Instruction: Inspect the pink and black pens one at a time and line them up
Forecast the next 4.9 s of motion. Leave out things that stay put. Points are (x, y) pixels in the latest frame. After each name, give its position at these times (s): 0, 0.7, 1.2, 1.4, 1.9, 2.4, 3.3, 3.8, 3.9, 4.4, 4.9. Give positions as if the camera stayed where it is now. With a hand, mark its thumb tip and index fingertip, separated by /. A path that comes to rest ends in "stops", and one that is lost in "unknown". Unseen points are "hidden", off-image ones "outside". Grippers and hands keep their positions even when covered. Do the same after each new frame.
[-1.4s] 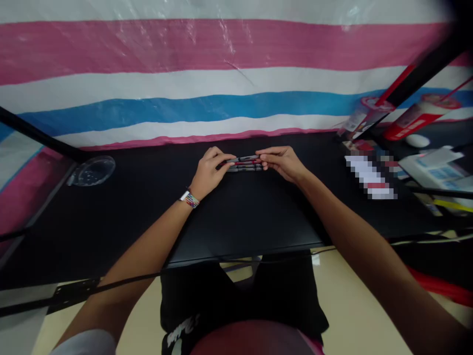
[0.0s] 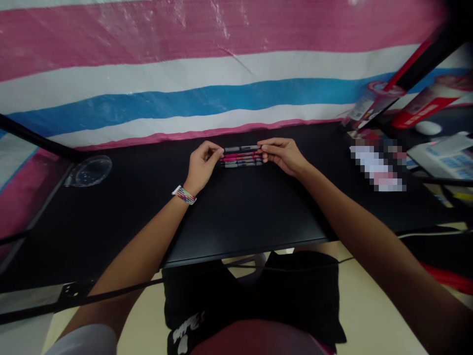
left hand: (225, 148)/(221, 154) (217, 146)/(217, 143) (219, 147)/(219, 144) (222, 149)/(221, 146) (223, 149)/(222, 158) (228, 154)/(226, 140) (230, 155)/(230, 154) stops
right hand: (260, 148)/(258, 144) (270, 142)/(269, 138) (271, 141)/(271, 137) (259, 150)/(258, 145) (257, 151)/(255, 146) (256, 151)/(253, 148) (257, 150)/(256, 148) (268, 136)/(256, 141) (269, 134)/(257, 138) stops

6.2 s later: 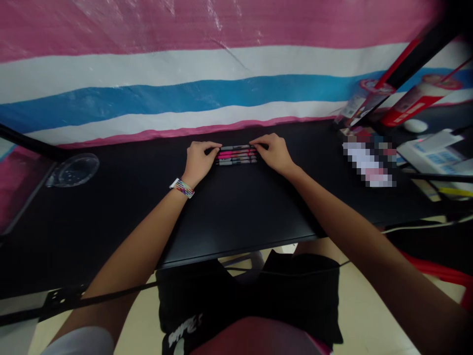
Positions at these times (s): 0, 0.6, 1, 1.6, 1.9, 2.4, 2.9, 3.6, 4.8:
black pen with grey grip: (236, 147) (236, 149) (237, 153) (239, 169) stops
black pen with grey grip: (237, 162) (237, 162) (240, 169) (241, 188) (238, 199) (236, 152) (235, 147) (234, 148) (233, 144)
black pen with grey grip: (237, 159) (237, 159) (239, 165) (240, 183) stops
pink pen: (236, 152) (236, 152) (238, 157) (238, 175) stops
pink pen: (236, 155) (236, 155) (239, 161) (239, 179) stops
left hand: (218, 148)/(222, 147) (215, 135)/(216, 131) (219, 144)/(224, 139) (218, 166)/(224, 162) (206, 159)/(213, 160) (229, 155)/(231, 153) (226, 154)/(228, 147) (226, 154)/(228, 147) (217, 143)/(217, 150)
right hand: (256, 147)/(248, 147) (255, 134)/(250, 130) (253, 143)/(246, 136) (251, 181)/(243, 179) (250, 201)/(239, 198) (245, 155)/(243, 152) (249, 143)/(249, 143) (248, 144)/(247, 142) (250, 140)/(246, 139)

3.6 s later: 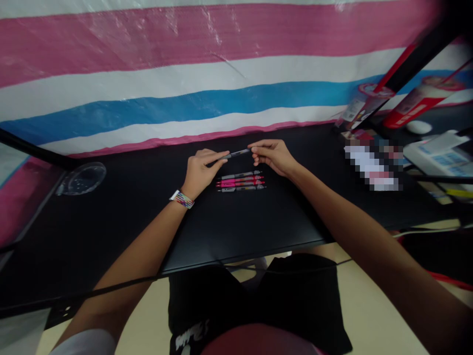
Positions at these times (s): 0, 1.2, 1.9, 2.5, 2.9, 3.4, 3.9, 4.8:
black pen with grey grip: (236, 154) (235, 151) (233, 151) (235, 144) (235, 145) (238, 144) (239, 143) (239, 148)
left hand: (228, 159)/(230, 153) (219, 149)/(220, 156) (214, 147)/(213, 158) (212, 150)/(211, 146) (211, 148)/(210, 146) (213, 150)/(212, 146) (215, 149)/(214, 147) (221, 149)/(221, 158)
right hand: (250, 150)/(249, 148) (252, 146)/(248, 144) (250, 146)/(250, 146) (261, 139)/(261, 138) (259, 139)/(260, 139) (265, 135)/(267, 135) (264, 137)/(266, 136) (258, 146)/(255, 142)

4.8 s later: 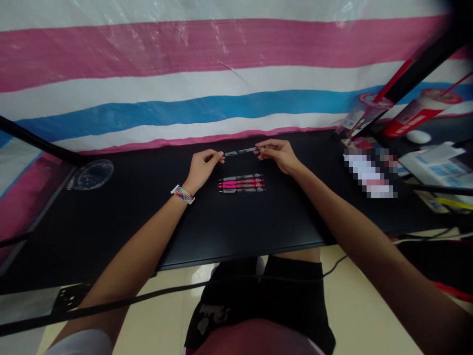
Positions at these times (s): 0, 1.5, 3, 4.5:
left hand: (223, 152)/(224, 161) (221, 153)/(222, 151) (223, 155)/(225, 153) (221, 151)/(219, 163)

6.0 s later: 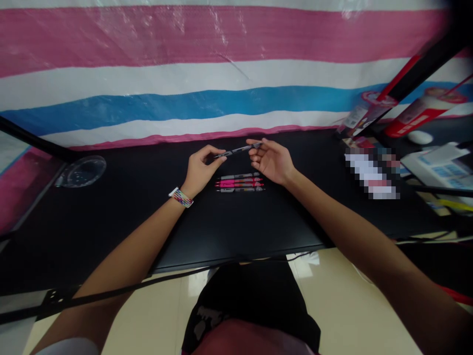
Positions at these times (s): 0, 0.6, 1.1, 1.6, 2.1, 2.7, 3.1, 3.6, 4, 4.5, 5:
black pen with grey grip: (240, 150) (239, 159) (240, 174) stops
black pen with grey grip: (240, 189) (240, 189) (240, 189) (240, 189) (237, 191) (238, 195) (236, 171) (237, 156) (236, 153) (235, 153) (234, 150)
left hand: (226, 158)/(224, 154) (227, 162)/(228, 158) (230, 172)/(230, 173) (227, 170)/(230, 173) (228, 163)/(230, 173) (229, 165)/(230, 173) (233, 167)/(230, 172) (224, 157)/(226, 156) (224, 156)/(225, 154) (220, 150)/(219, 156) (217, 147)/(212, 148)
right hand: (258, 139)/(248, 143) (249, 152)/(248, 154) (253, 170)/(250, 172) (252, 170)/(248, 171) (239, 194)/(241, 195) (241, 197)/(239, 198) (242, 175)/(236, 173) (251, 152)/(249, 151) (251, 151)/(253, 151) (249, 155)/(250, 150) (251, 151)/(253, 148)

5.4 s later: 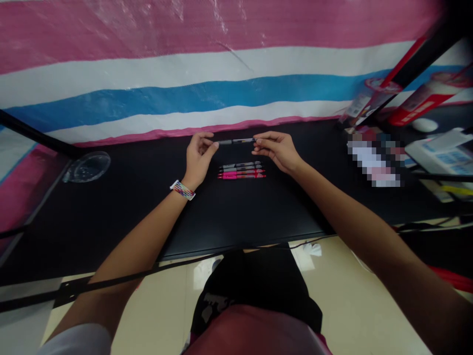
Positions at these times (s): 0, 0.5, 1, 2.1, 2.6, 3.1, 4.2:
left hand: (219, 139)/(214, 141) (212, 135)/(211, 156) (215, 140)/(214, 139) (217, 141)/(218, 154) (226, 149)/(221, 135) (225, 146)/(224, 138) (226, 149)/(227, 146)
right hand: (255, 141)/(255, 139) (257, 138)/(259, 137) (263, 135)/(264, 133) (257, 141)/(257, 138) (256, 142)/(257, 140) (256, 143)/(256, 140) (263, 135)/(253, 137)

